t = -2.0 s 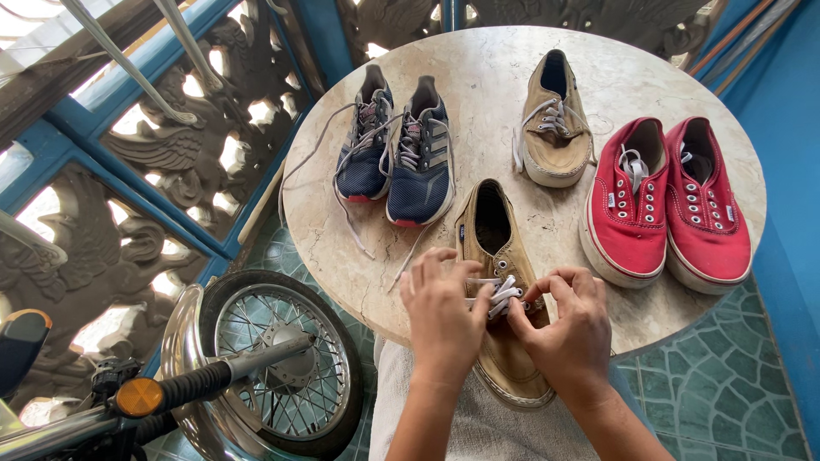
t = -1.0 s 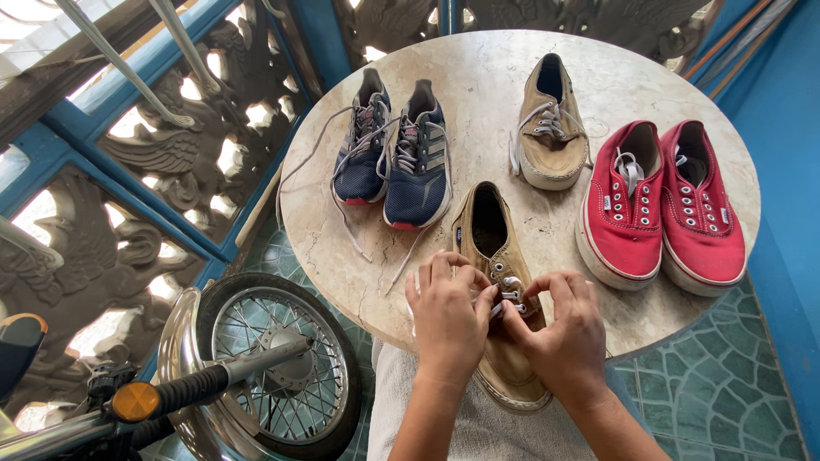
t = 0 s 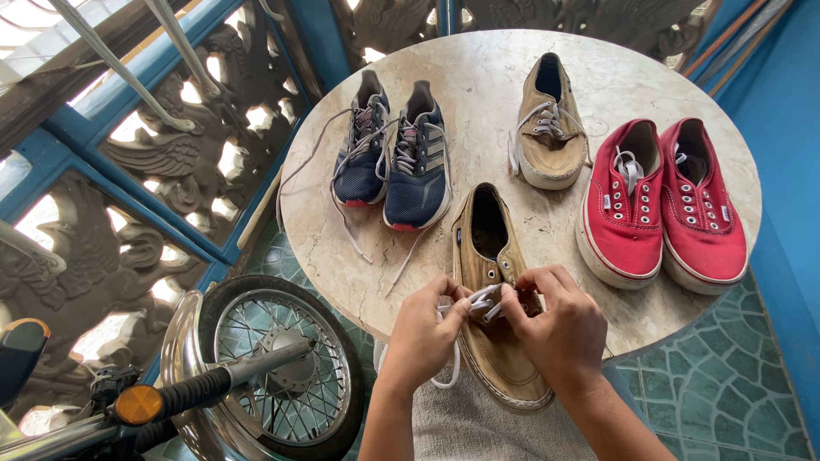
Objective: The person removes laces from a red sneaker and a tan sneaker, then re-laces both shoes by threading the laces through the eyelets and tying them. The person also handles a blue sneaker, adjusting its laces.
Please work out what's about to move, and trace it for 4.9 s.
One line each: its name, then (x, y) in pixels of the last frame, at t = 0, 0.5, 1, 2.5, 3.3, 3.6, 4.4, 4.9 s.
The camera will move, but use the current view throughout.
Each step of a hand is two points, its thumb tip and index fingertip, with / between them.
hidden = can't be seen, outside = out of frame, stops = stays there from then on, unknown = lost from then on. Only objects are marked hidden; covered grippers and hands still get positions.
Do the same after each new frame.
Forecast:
white shoelace: (479, 305) (494, 305) (496, 300) (498, 297) (500, 297) (488, 303) (503, 298) (492, 302)
left hand: (463, 303)/(460, 307) (463, 282)/(473, 255) (461, 255)/(479, 261) (448, 257)/(474, 262) (447, 256)/(473, 264) (448, 263)/(473, 265) stops
right hand: (506, 289)/(521, 289) (514, 298)/(519, 282) (520, 291)/(530, 288) (529, 271)/(536, 273) (547, 275)/(556, 273) (510, 293)/(507, 276) (539, 278)/(544, 275) (501, 294)/(503, 283)

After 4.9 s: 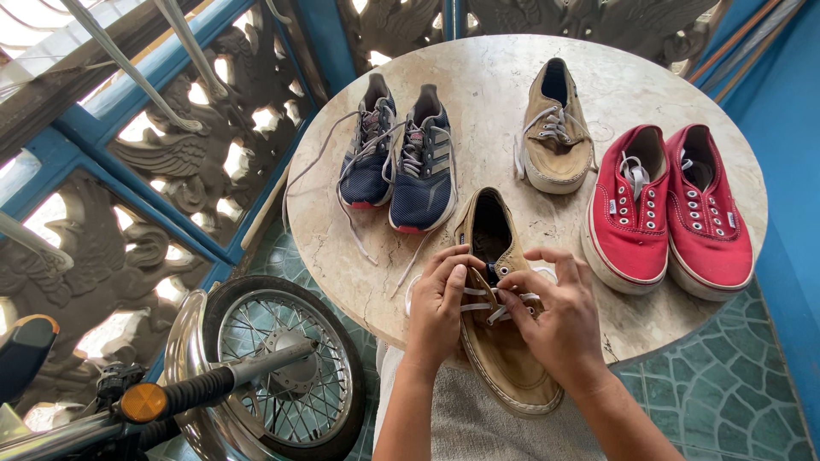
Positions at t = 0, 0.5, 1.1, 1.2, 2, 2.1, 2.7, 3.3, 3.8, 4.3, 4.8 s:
white shoelace: (497, 305) (510, 301) (515, 306) (516, 307) (515, 308) (514, 308) (507, 306) (477, 308) (517, 308) (510, 305) (510, 307)
left hand: (458, 265)/(480, 266) (463, 265)/(481, 269) (488, 278)/(483, 267) (498, 282)/(493, 273) (486, 312)/(479, 311) (504, 312)/(495, 304) (475, 302)/(468, 290) (427, 299)/(422, 295) (504, 304)/(492, 301) (506, 306)/(482, 294) (497, 306)/(485, 303)
right hand: (507, 296)/(508, 286) (539, 287)/(548, 263) (549, 293)/(569, 267) (528, 318)/(554, 279) (526, 335)/(548, 273) (526, 336)/(552, 273) (533, 330)/(560, 343) stops

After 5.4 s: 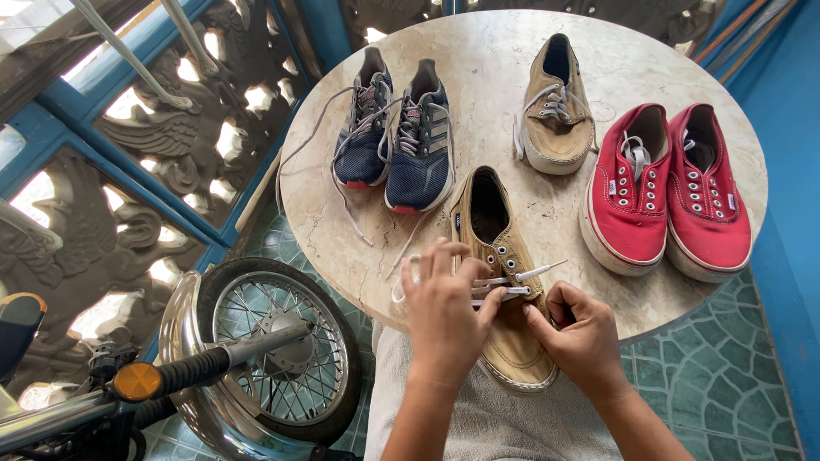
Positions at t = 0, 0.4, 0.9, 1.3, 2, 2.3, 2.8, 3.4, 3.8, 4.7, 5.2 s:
white shoelace: (504, 288) (475, 293) (478, 295) (465, 296) (488, 294) (500, 288) (482, 295) (488, 292) (523, 285) (524, 285) (539, 285)
left hand: (501, 291)/(482, 279) (446, 288)/(436, 285) (452, 304)/(440, 308) (429, 290)/(420, 301) (470, 234)/(477, 249) (449, 235)/(461, 251) (470, 243)/(467, 248) (471, 243)/(466, 249) (471, 242)/(468, 250) (471, 245)/(467, 251) (478, 249)/(466, 254)
right hand: (528, 311)/(556, 323) (529, 310)/(559, 325) (528, 312)/(555, 325) (528, 311)/(555, 325) (512, 306)/(508, 285) (541, 279)/(543, 274) (505, 291)/(512, 279) (508, 292)/(514, 277) (596, 263)/(607, 262) (561, 276)/(573, 253) (556, 268)/(568, 267)

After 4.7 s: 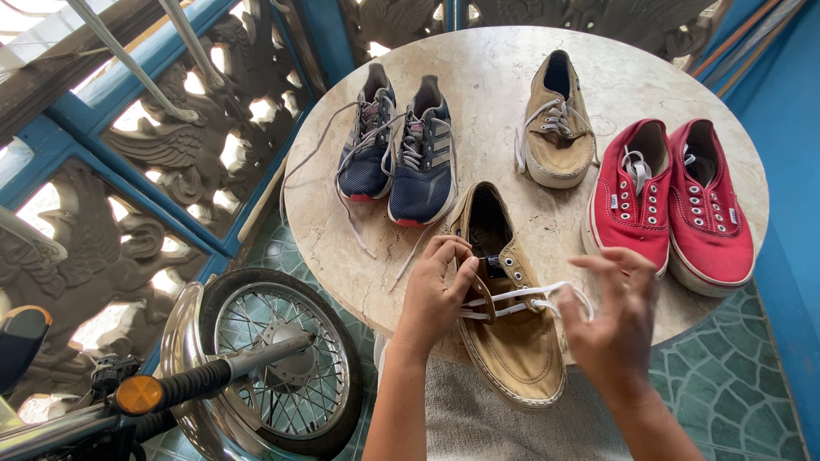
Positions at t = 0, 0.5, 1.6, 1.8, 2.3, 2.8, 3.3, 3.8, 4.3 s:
white shoelace: (527, 298) (542, 298) (544, 294) (529, 305) (541, 299) (562, 292) (540, 295) (546, 294) (560, 290)
right hand: (563, 289)/(575, 266) (559, 281)/(570, 280) (573, 287)/(577, 282) (533, 313)/(534, 290) (502, 332)/(501, 312) (622, 272)/(626, 253) (523, 306)/(531, 299) (556, 306)/(548, 277) (573, 279)/(581, 275)

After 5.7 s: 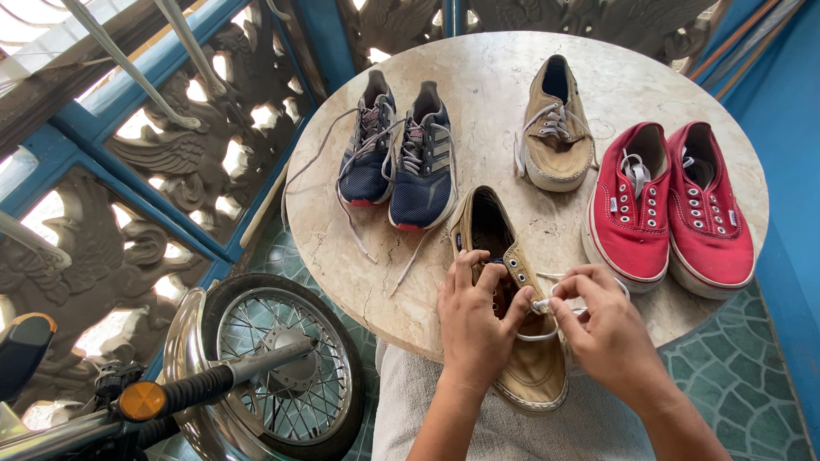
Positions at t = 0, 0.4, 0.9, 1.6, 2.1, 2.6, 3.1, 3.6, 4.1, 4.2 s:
white shoelace: (551, 306) (563, 292) (579, 302) (570, 300) (572, 307) (582, 293) (595, 292) (603, 285) (573, 307) (570, 299)
left hand: (531, 290)/(505, 276) (532, 291)/(504, 278) (531, 292)/(505, 277) (531, 291)/(505, 275) (530, 292)/(506, 275) (531, 292)/(506, 273) (529, 292)/(505, 274) (513, 281)/(504, 270) (503, 282)/(492, 267) (505, 287)/(495, 267)
right hand: (557, 303)/(560, 299) (578, 289)/(580, 278) (593, 266)/(604, 262) (588, 277)/(598, 276) (547, 308)/(556, 300) (593, 285)/(598, 261) (648, 252)/(659, 259) (641, 279)/(641, 261) (575, 316)/(567, 302) (573, 306)/(567, 292)

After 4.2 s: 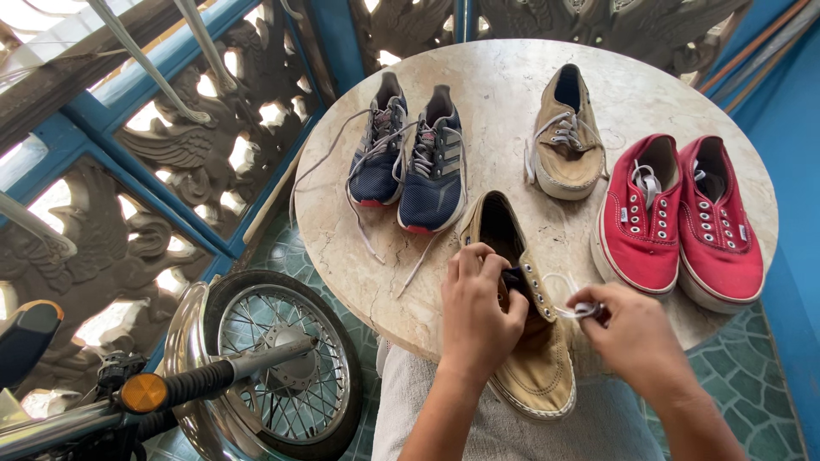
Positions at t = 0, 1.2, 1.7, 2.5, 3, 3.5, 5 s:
tan canvas sneaker: (516, 305) (518, 311) (513, 295) (500, 154) stops
white shoelace: (577, 306) (477, 246) (504, 109) stops
tan canvas sneaker: (566, 133) (566, 133) (566, 130) (573, 198) (561, 296) (497, 314) (492, 341)
left hand: (512, 292)/(502, 272) (537, 317)/(493, 268) (561, 413)/(548, 312) (499, 222)/(488, 205) (532, 339)/(526, 270) (469, 362)/(462, 302) (453, 391)/(446, 345)
right hand: (578, 314)/(572, 300) (492, 240)/(494, 253) (568, 195)/(564, 175) (577, 283)/(586, 256) (566, 418)/(554, 395) (565, 396)/(571, 368) (541, 264)/(535, 241)

